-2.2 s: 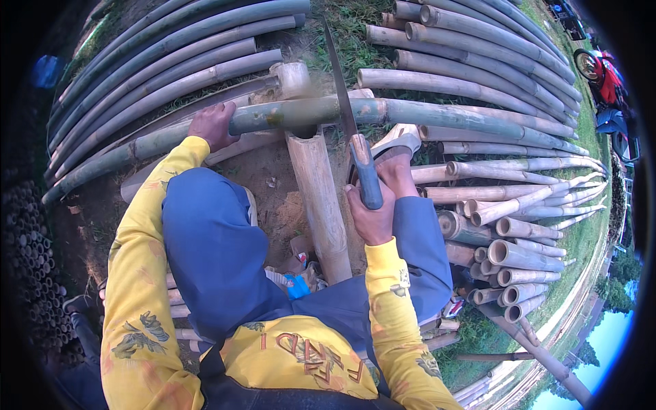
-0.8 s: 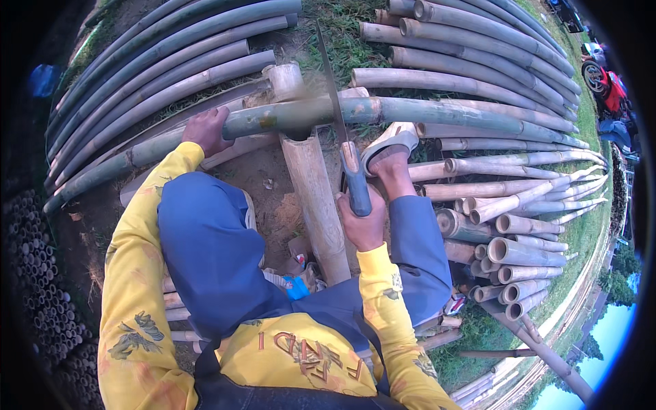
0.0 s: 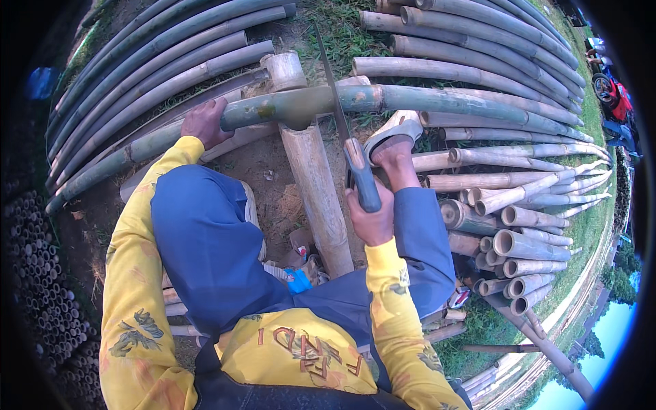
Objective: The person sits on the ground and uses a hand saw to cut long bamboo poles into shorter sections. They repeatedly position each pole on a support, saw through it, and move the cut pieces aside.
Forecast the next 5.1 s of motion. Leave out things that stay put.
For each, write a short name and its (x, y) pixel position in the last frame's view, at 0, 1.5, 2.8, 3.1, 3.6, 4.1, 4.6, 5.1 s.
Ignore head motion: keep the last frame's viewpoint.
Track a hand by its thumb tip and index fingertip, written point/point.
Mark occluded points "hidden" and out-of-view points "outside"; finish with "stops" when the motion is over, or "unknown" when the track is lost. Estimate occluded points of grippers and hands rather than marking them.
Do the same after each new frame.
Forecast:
hand saw: (346, 138) (337, 114) (347, 173) (347, 172) (495, 221) (436, 271) (381, 338) (383, 319)
green bamboo section: (176, 133) (178, 135) (175, 143) (173, 140) (148, 103) (189, 46) (191, 74) (202, 88)
left hand: (229, 131)/(223, 107) (231, 131)/(224, 107) (226, 138)/(219, 114) (222, 133)/(216, 110) (206, 82)/(196, 55) (195, 53)/(192, 31) (207, 80)/(199, 90) (212, 106)/(203, 92)
right hand: (349, 193)/(354, 191) (338, 175)/(342, 172) (353, 230)/(354, 223) (351, 238)/(356, 232) (459, 303)/(464, 302) (396, 334)/(401, 334) (339, 391)/(343, 394) (331, 361)/(338, 360)

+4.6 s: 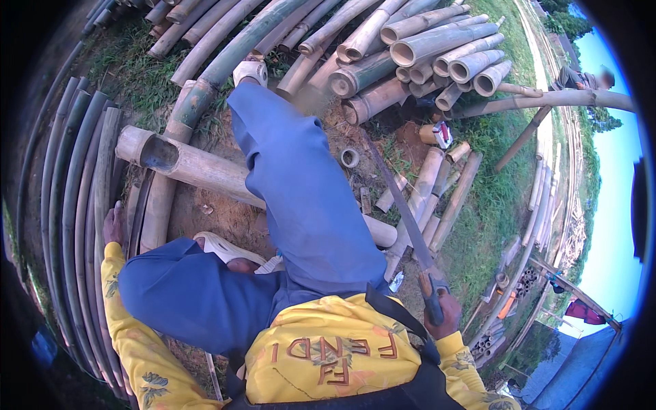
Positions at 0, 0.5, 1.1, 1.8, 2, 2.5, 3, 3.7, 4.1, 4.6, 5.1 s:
hand saw: (412, 231) (403, 216) hidden hidden hidden hidden hidden hidden hidden hidden hidden
green bamboo section: (104, 210) (117, 208) (119, 253) (140, 263) (136, 274) (114, 269) (67, 231) (58, 205) stops
long green bamboo pole: (246, 39) (246, 39) (246, 39) (246, 39) (246, 39) (246, 39) (246, 39) (246, 39) (246, 39) outside outside
left hand: (116, 202)/(120, 214) (136, 212)/(123, 211) (135, 216)/(125, 217) (140, 319)/(152, 311) (136, 316)/(150, 310) (105, 296)/(120, 294) (53, 249)/(65, 251) (131, 216)/(116, 205) (169, 107)/(164, 97) (260, 61)/(234, 53) (181, 140)/(156, 126)
right hand: (428, 305)/(432, 305) (403, 288)/(406, 281) (399, 276)/(402, 265) (126, 92)/(128, 75) (124, 92)/(148, 80) (140, 65)/(146, 63) (147, 22)/(148, 26) (85, 73)/(88, 70) (257, 10)/(245, 3) (343, 93)/(342, 71) (322, 102)/(322, 79)

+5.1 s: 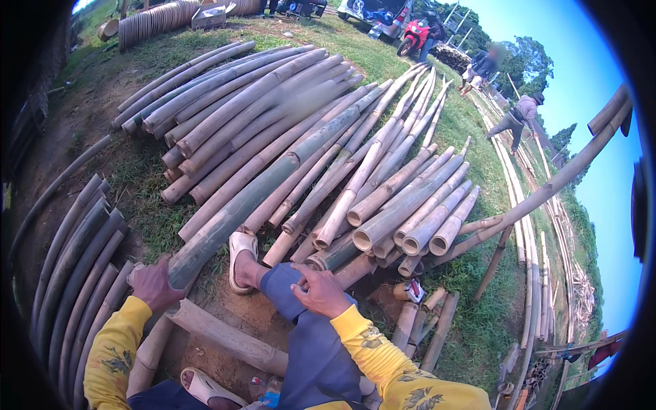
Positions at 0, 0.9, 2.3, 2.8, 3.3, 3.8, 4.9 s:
long green bamboo pole: (282, 167) (227, 253) (202, 284) (149, 312) (141, 341) (136, 356) (143, 340)
left hand: (182, 295)/(162, 274) outside (250, 245)/(244, 238) (160, 321)/(146, 301) (128, 394)/(110, 372) (132, 403)/(114, 383) (127, 357)/(124, 352)
right hand: (294, 287)/(294, 266) (286, 279)/(285, 260) (316, 281)/(313, 254) (297, 281)/(286, 254) (226, 268)/(199, 239) (212, 275)/(186, 259) (190, 290)/(173, 264)

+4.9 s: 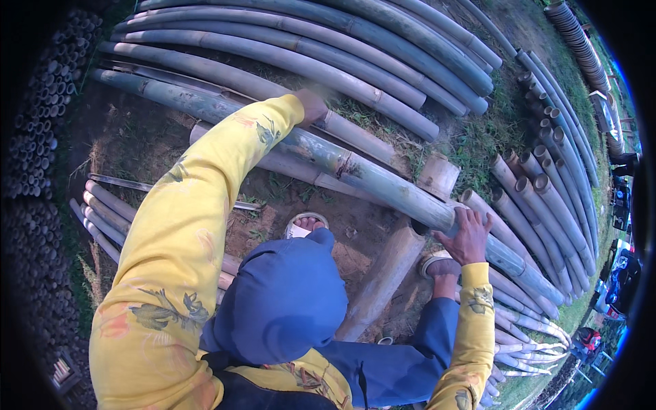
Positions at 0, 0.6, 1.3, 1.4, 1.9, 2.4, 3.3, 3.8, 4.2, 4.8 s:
long green bamboo pole: (369, 179) (298, 190) (298, 190) (298, 190) (286, 179) (411, 216) (439, 212) (460, 212) (497, 257) (506, 264)
thin brown bamboo measuring stick: (282, 111) (229, 89) (216, 108) (213, 106) (207, 101) (235, 107) (305, 127) (331, 127) (369, 156) (380, 148)
left hand: (306, 122)/(310, 117) (300, 125)/(299, 104) (246, 125)/(236, 104) (245, 124)/(234, 102) (230, 115)/(220, 94) (249, 127)/(246, 92) (293, 146)/(316, 115) (314, 145)/(336, 113) (349, 173)/(363, 144) (355, 160)/(374, 127)
right hand: (435, 234)/(457, 208) (394, 183)/(404, 173) (381, 203)/(389, 184) (377, 202)/(386, 183) (357, 183)/(366, 161) (355, 179)/(363, 158) (484, 366)/(499, 360) (325, 361)/(334, 362) (315, 354)/(323, 360) (291, 358)/(309, 362)

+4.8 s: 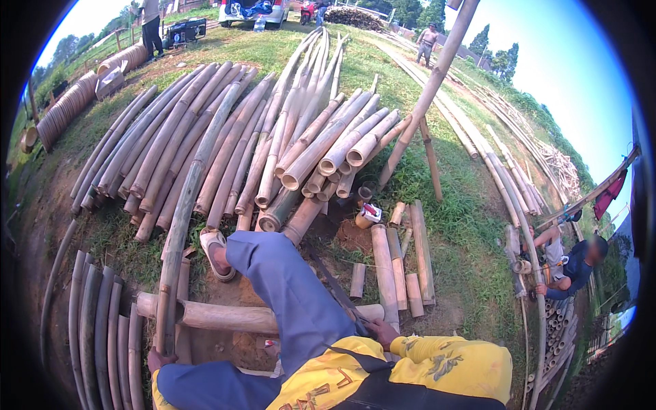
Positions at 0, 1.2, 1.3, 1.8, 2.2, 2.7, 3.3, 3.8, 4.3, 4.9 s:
hand saw: (343, 297) (377, 241) (341, 230) (180, 283) (191, 291) (189, 292) (226, 297) (166, 284) (179, 288) (171, 286)
long green bamboo pole: (182, 215) (177, 263) (176, 265) (174, 264) (173, 275) (173, 275) (175, 278) (174, 265) (180, 260) (174, 288)
thin brown bamboo measuring stick: (160, 343) (160, 347) (159, 348) (157, 376) (156, 377) (156, 380) (156, 376) (147, 368) (119, 390) (119, 390)
left hand: (174, 358)/(151, 349) (171, 360)/(152, 352) (173, 358)/(154, 350) (181, 361)/(163, 355) (179, 360)/(162, 356) (181, 361)/(164, 358) (182, 362)/(164, 358) (163, 352)/(155, 355) (155, 343)/(136, 340) (182, 355)/(163, 352)
right hand: (366, 343)/(364, 324) (459, 294)/(456, 283) (440, 290)/(435, 281) (223, 297)/(225, 294) (231, 306)/(234, 300) (232, 305)/(227, 300) (268, 309)/(256, 303) (203, 298)/(204, 293) (202, 301)/(201, 295) (210, 301)/(210, 297)

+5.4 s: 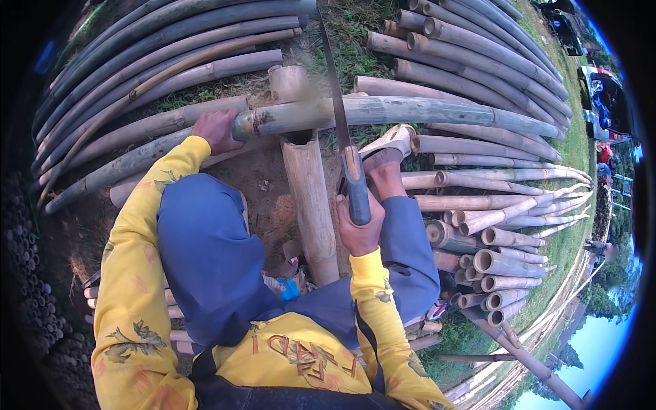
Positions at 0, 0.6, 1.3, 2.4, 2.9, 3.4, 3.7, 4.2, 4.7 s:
hand saw: (343, 133) (351, 204) (350, 154) (342, 148) (344, 135) (344, 139) (350, 187) (346, 171) (351, 172)
long green bamboo pole: (323, 114) (320, 117) (320, 117) (320, 113) (323, 113) (323, 113) (321, 117) (319, 118) (345, 116)
right hand: (342, 207)/(345, 205) (347, 279)/(350, 272) (350, 228)/(354, 225) (342, 224)/(347, 224) (340, 209)/(346, 209) (341, 213)/(346, 213) (354, 253)/(358, 251) (349, 242)/(352, 241) (347, 222)/(354, 216)

